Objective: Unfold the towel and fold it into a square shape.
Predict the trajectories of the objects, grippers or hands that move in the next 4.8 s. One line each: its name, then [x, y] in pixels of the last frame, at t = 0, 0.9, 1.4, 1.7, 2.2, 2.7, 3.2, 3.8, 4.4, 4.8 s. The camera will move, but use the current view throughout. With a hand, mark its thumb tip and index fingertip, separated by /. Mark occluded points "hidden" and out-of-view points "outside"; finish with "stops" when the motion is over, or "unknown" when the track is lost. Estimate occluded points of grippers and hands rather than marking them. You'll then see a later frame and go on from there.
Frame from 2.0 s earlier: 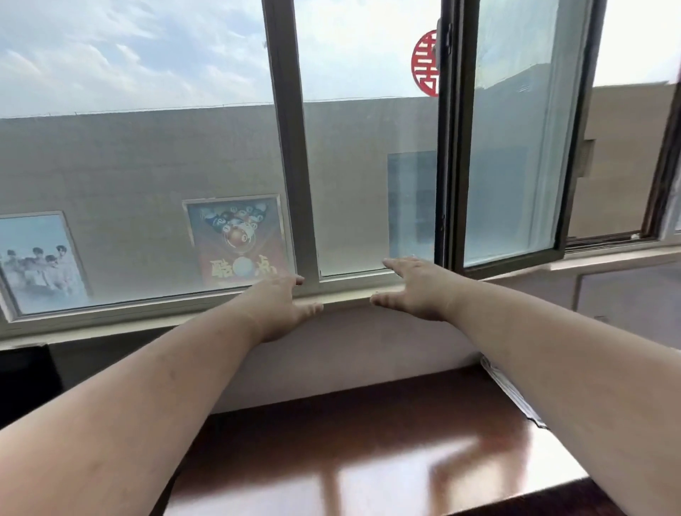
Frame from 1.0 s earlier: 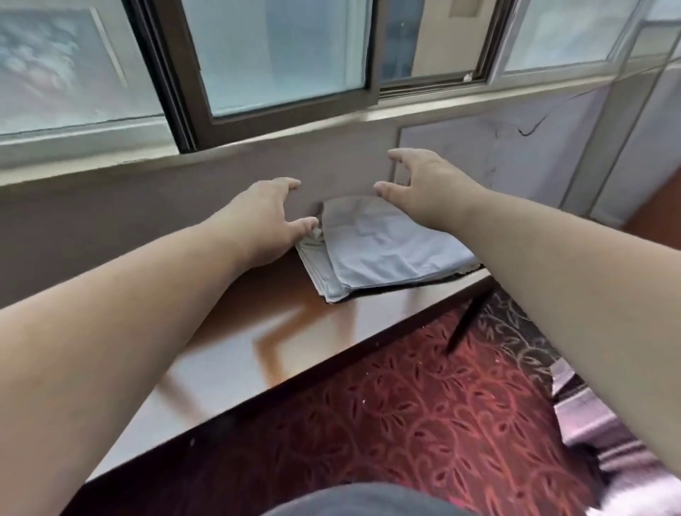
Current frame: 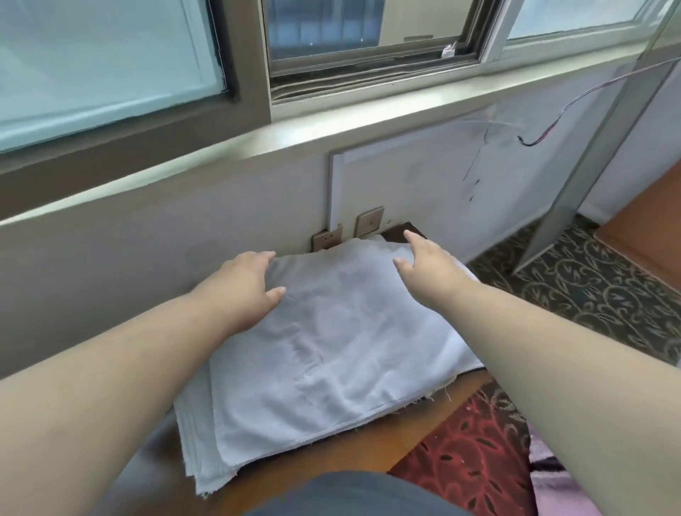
white towel: [335, 346] [355, 341] [348, 347] [347, 330] [350, 316] outside hidden outside outside outside
left hand: [284, 287]/[269, 249] [308, 265]/[306, 258] [291, 274]/[279, 268] [287, 263]/[276, 270] [308, 250]/[298, 245] outside unknown
right hand: [398, 256]/[407, 229] [367, 251]/[370, 258] [361, 257]/[373, 256] [364, 235]/[382, 237] [323, 229]/[344, 236] outside/[66, 428] unknown

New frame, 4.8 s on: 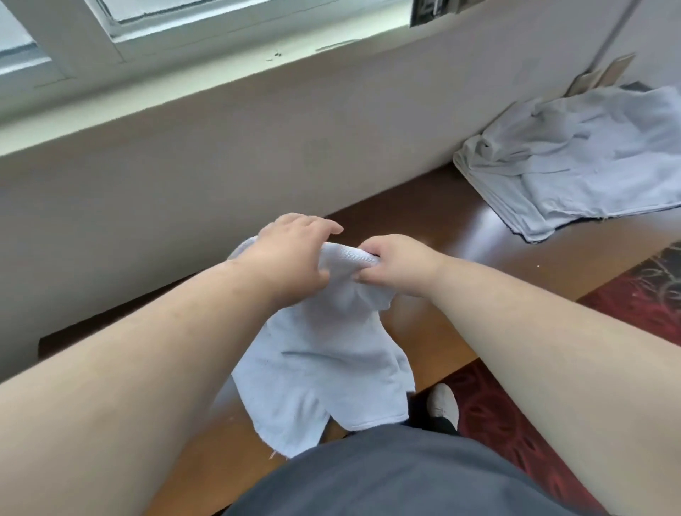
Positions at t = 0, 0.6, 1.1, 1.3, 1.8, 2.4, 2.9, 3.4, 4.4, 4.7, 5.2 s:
white towel: [325, 346] [402, 277] [413, 252] [416, 255] [361, 244] [350, 264] [327, 298] [327, 324] [288, 328] [285, 334] [238, 324]
left hand: [326, 264]/[338, 226] [421, 196]/[424, 185] [405, 161]/[407, 169] [397, 165]/[391, 170] [452, 251]/[452, 239] [385, 286]/[374, 265] [266, 365]/[254, 343] [224, 356]/[216, 357] [193, 387]/[183, 383] [172, 403]/[170, 415] [186, 439]/[181, 439]
right hand: [352, 275]/[354, 267] [436, 178]/[430, 182] [457, 288]/[454, 281] [478, 253]/[475, 255] [490, 260]/[490, 250] [399, 284]/[385, 260] [248, 337]/[235, 317] [205, 326]/[213, 321] [170, 333]/[149, 335] [174, 343]/[152, 337] [187, 429]/[163, 413]

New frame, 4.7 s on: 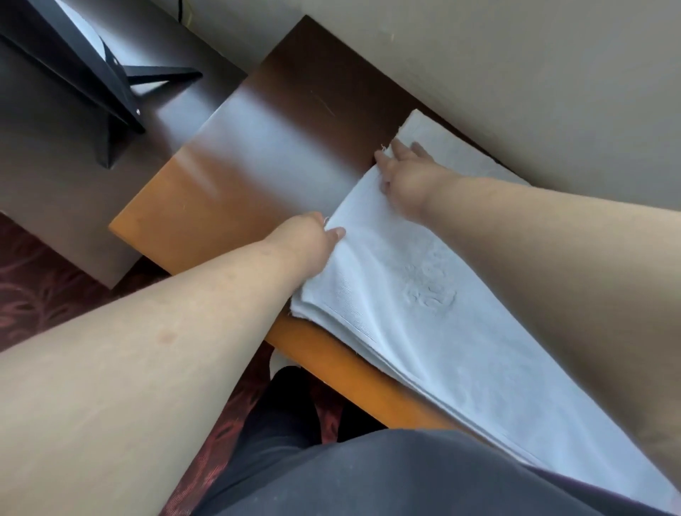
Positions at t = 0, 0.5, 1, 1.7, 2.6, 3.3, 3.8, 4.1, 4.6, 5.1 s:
white towel: [495, 325] [486, 264] [506, 329] [495, 334] [513, 350] [509, 346] [527, 337] [514, 326] [522, 339] [536, 328]
left hand: [341, 228]/[321, 227] [318, 270]/[310, 259] [302, 302]/[293, 292] [299, 295]/[291, 298] [309, 319]/[332, 319] [425, 402]/[441, 386] [472, 423]/[477, 410] [515, 438]/[518, 431] [545, 472]/[555, 452] [607, 482]/[595, 481]
right hand: [393, 180]/[382, 147] [327, 264]/[322, 222] [321, 311]/[324, 303] [325, 307]/[323, 299] [405, 378]/[404, 355] [490, 461]/[487, 424] outside/[611, 487] outside outside/[646, 508] [646, 505]/outside

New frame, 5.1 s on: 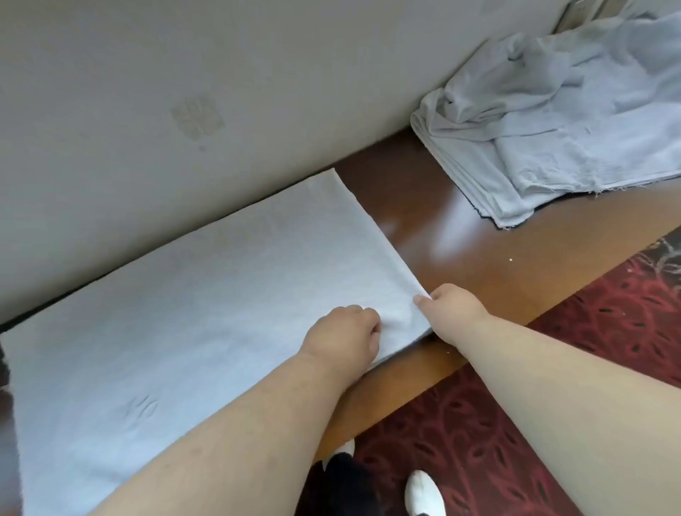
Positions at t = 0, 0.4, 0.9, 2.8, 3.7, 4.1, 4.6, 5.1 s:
white towel: [218, 325] [296, 329] [287, 318] [64, 400] [132, 396] [136, 385] [146, 371] [135, 373]
left hand: [369, 327]/[373, 332] [354, 229]/[356, 235] [328, 175]/[327, 168] outside [102, 347]/[48, 321] [151, 368]/[128, 336] [145, 377]/[182, 331] [167, 436]/[167, 389]
right hand: [419, 293]/[435, 309] [421, 302]/[430, 307] [428, 298]/[434, 301] outside [114, 304]/[106, 291] [165, 324]/[168, 285] [203, 399]/[225, 384] [173, 426]/[189, 371]

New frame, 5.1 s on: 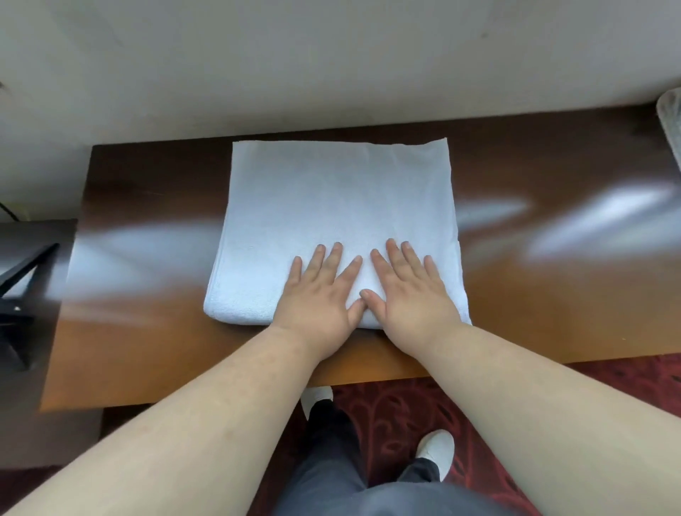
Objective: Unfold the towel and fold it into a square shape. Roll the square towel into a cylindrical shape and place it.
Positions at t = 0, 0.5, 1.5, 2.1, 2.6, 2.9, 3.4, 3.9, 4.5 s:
white towel: [340, 229] [337, 235] [341, 253] [349, 245] [338, 238] [335, 236] [347, 248] [348, 251] [351, 254]
left hand: [359, 293]/[353, 255] [237, 262]/[226, 258] [249, 141]/[244, 152] [285, 155]/[281, 142] [308, 279]/[308, 243] [307, 284]/[304, 246] [246, 305]/[222, 295] [238, 313]/[227, 301] [264, 362]/[265, 320]
right hand: [366, 287]/[377, 249] [420, 266]/[447, 237] [442, 145]/[445, 160] [438, 154]/[454, 149] [449, 270]/[468, 276] [455, 278]/[470, 276] [473, 293]/[473, 310] [460, 232]/[461, 242] [457, 351]/[472, 294]

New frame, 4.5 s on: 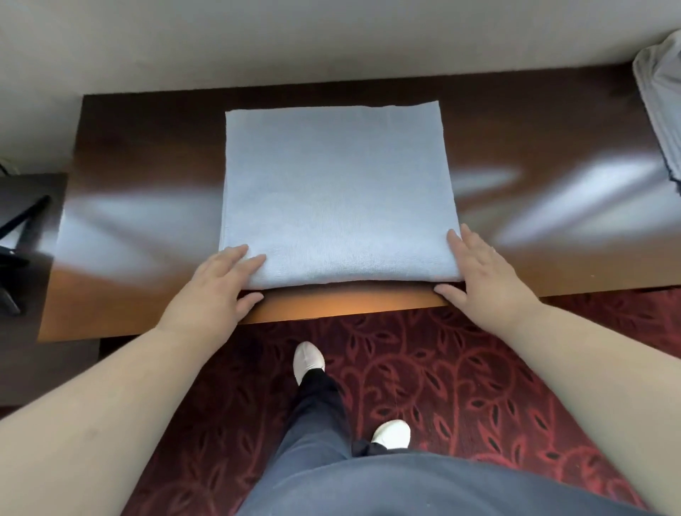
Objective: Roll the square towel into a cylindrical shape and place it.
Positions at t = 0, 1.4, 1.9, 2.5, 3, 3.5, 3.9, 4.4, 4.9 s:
white towel: [338, 194] [342, 185] [338, 157] [336, 185] [346, 222] stops
left hand: [255, 296]/[256, 257] [216, 205]/[184, 172] [230, 118]/[234, 131] [236, 259]/[237, 230] [274, 297]/[273, 273] [287, 255]/[287, 208] [331, 236]/[330, 194] [211, 298]/[236, 251] [253, 335]/[254, 272]
right hand: [438, 286]/[453, 234] [479, 187]/[469, 169] [456, 96]/[454, 99] [479, 230]/[465, 193] [446, 275]/[450, 256] [451, 243]/[461, 205] [370, 226]/[373, 186] [496, 287]/[459, 242] [464, 313]/[447, 253]

